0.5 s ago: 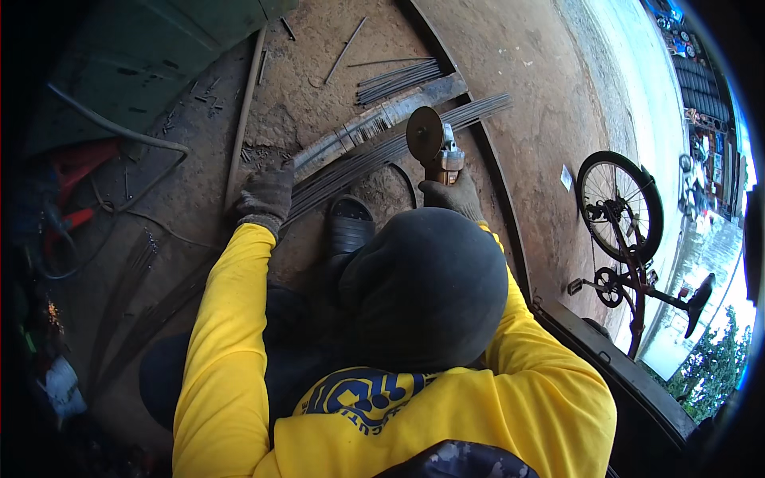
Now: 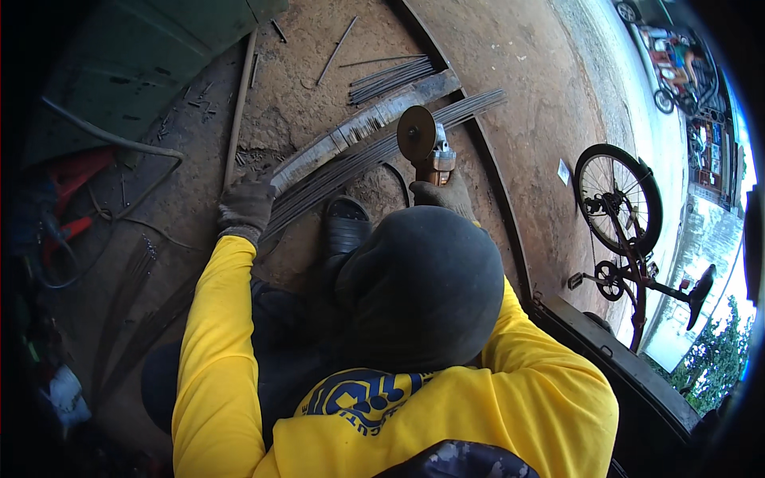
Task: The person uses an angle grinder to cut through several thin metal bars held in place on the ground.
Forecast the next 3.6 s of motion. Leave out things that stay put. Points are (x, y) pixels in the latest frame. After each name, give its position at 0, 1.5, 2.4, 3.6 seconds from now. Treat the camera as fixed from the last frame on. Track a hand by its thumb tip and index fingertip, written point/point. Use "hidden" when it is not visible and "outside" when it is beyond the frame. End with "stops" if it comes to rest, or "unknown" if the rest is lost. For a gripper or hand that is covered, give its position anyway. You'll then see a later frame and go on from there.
long thin metal rod: hidden hidden (319, 143) (300, 140)
left hand: (272, 185)/(273, 166) (304, 156)/(304, 149) (296, 155)/(299, 145) (272, 149)/(271, 144)

